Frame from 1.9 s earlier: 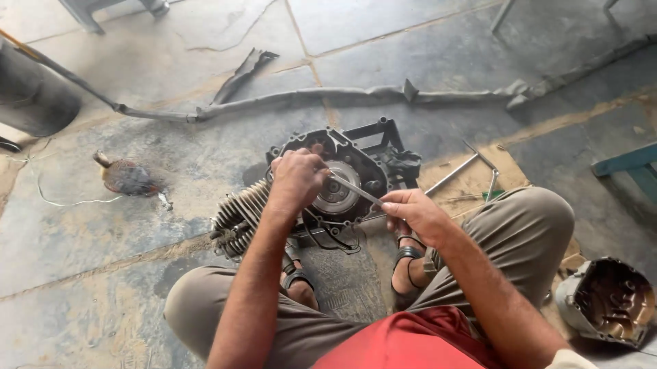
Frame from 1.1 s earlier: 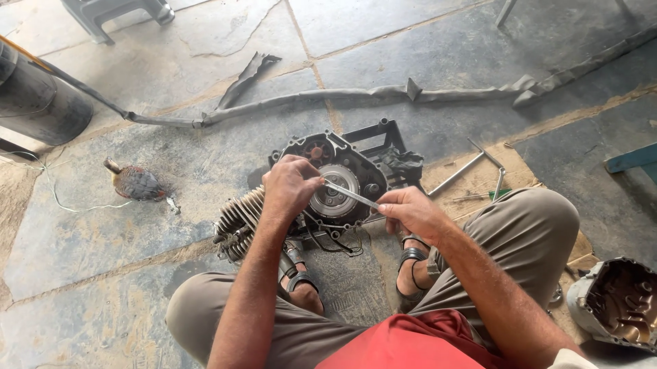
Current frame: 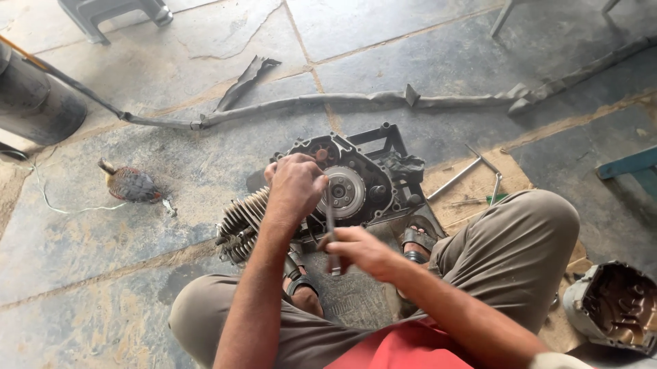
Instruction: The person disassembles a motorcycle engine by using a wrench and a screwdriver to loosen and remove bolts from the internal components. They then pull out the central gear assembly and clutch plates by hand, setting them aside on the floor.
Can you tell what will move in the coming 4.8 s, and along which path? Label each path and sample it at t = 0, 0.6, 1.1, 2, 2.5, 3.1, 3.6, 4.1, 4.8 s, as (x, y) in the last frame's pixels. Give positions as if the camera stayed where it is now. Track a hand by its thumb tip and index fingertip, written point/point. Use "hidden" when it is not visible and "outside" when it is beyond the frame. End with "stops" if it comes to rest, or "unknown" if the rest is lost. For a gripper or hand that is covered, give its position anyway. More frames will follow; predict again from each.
long steel wrench: (332, 228) (341, 229) (315, 231) (265, 235) (341, 232) (377, 192) (354, 218) (260, 221) (364, 195)
left hand: (324, 181)/(321, 183) (323, 183)/(321, 181) (324, 189)/(326, 184) (326, 183)/(326, 181) (326, 191)/(323, 190) (330, 191)/(328, 189) (322, 189)/(321, 189) (319, 191)/(319, 190) (317, 193)/(313, 190)
right hand: (331, 243)/(322, 247) (341, 238)/(335, 245) (279, 228)/(275, 236) (279, 224)/(274, 234) (345, 253)/(337, 258) (393, 187)/(390, 181) (367, 235)/(368, 224) (263, 224)/(259, 222) (382, 197)/(378, 197)

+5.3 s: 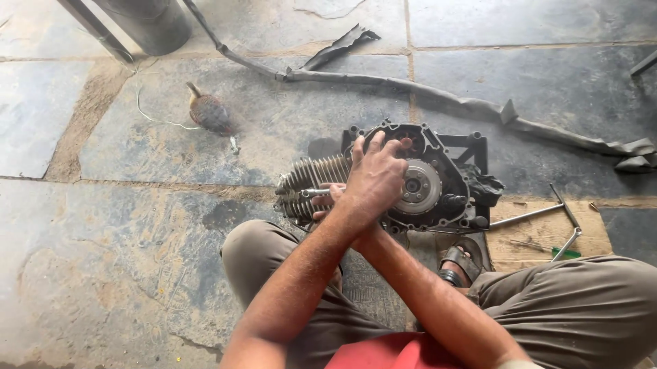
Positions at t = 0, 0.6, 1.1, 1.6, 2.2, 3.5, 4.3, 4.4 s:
long steel wrench: (322, 193) (437, 221) (448, 202) (442, 223) hidden (434, 217) (325, 224) (334, 224)
left hand: (390, 179)/(397, 176) (393, 180)/(395, 173) (394, 180)/(394, 179) (395, 184)/(395, 178) (392, 183)/(399, 174) (403, 189)/(395, 174) (392, 183)/(402, 167) (396, 193)/(400, 170)
right hand: (334, 194)/(325, 193) (447, 236)/(432, 231) (472, 212)/(468, 203) (446, 230)/(441, 229) (355, 204)/(351, 206) (443, 227)/(435, 232) (355, 226)/(344, 226) (363, 234)/(354, 236)

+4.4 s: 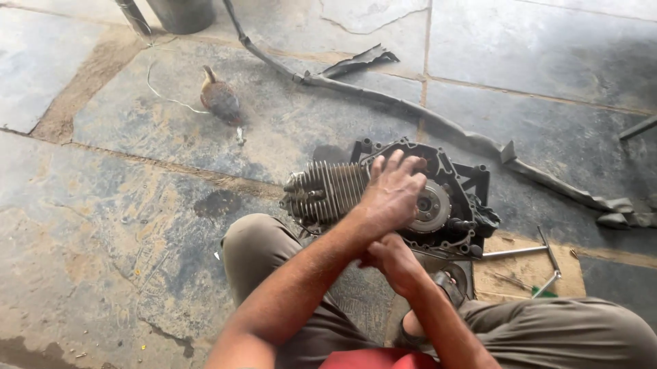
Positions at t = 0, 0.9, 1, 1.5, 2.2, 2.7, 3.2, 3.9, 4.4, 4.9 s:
long steel wrench: (340, 229) (456, 250) (431, 257) (394, 254) (463, 243) (444, 252) (431, 254) (424, 264) (417, 261) (449, 259)
left hand: (409, 209)/(416, 187) (421, 212)/(423, 185) (419, 208)/(426, 187) (416, 207)/(420, 204) (425, 216)/(420, 209) (422, 215)/(416, 211) (422, 217)/(417, 211) (428, 217)/(425, 217) (430, 216)/(427, 210) (426, 204)/(421, 199)
right hand: (368, 244)/(357, 244) (455, 257)/(455, 271) (429, 265)/(424, 275) (388, 258)/(378, 258) (473, 252)/(467, 250) (453, 266)/(444, 269) (432, 267)/(426, 273) (423, 267)/(411, 267) (417, 261)/(412, 270) (450, 264)/(437, 263)

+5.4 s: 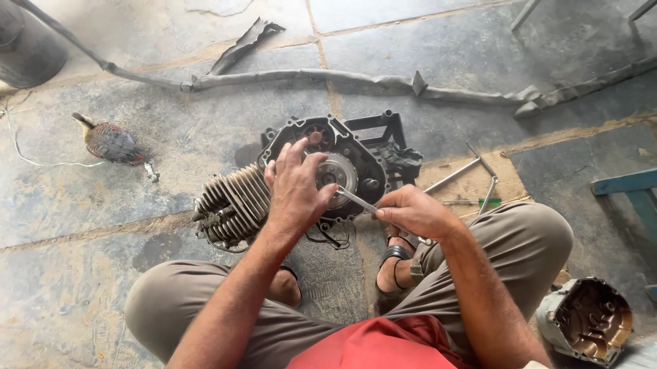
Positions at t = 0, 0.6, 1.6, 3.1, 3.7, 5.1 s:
left hand: (335, 188)/(323, 159) (338, 191)/(331, 160) (330, 170)/(324, 152) (324, 178)/(324, 175) (326, 181)/(318, 168) (329, 184)/(326, 178)
right hand: (376, 213)/(370, 215) (296, 211)/(286, 212) (370, 214)/(362, 225) (372, 232)/(360, 229) (393, 219)/(380, 217) (395, 222)/(389, 207)

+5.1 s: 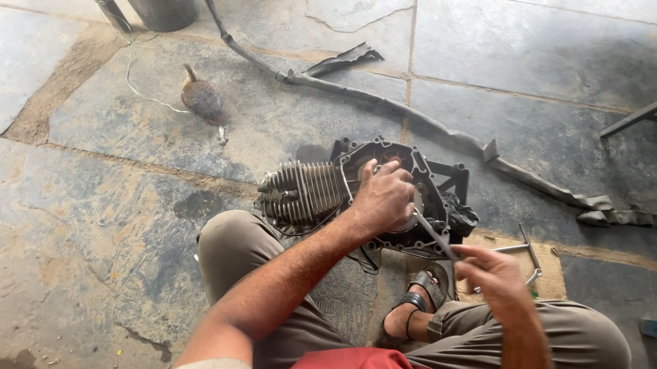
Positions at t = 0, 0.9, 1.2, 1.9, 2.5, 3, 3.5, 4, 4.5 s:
long steel wrench: (443, 245) (347, 184) (377, 235) (393, 242) (380, 225) (449, 238) (343, 181) (401, 235) (449, 231)
left hand: (409, 205)/(407, 199) (409, 202)/(416, 198) (413, 198)/(417, 198) (416, 198)/(415, 198) (411, 182)/(409, 184) (414, 195)/(409, 193) (418, 201)/(414, 194) (415, 190)/(409, 189) (409, 197)/(402, 192)
right hand: (455, 267)/(452, 250) (355, 186)/(341, 179) (363, 247)/(358, 251) (390, 255)/(380, 255) (372, 239)/(362, 234) (462, 250)/(455, 237) (357, 183)/(346, 183) (396, 251)/(383, 247) (472, 242)/(465, 232)

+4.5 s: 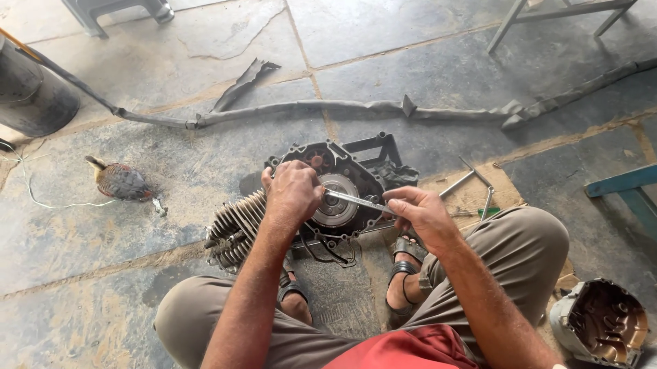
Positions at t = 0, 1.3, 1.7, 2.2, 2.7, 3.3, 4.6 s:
long steel wrench: (370, 204) (367, 213) (313, 248) (313, 237) (370, 200) hidden hidden
left hand: (323, 192)/(316, 191) (322, 202)/(319, 200) (324, 201)/(322, 197) (321, 193)/(319, 190) (325, 186)/(318, 187) (328, 185)/(330, 187) (333, 188)/(337, 188)
right hand: (390, 205)/(384, 198) (385, 215)/(378, 212) (307, 256)/(304, 263) (304, 254)/(301, 261) (389, 206)/(382, 207) (273, 228)/(269, 236) (293, 235)/(285, 241)

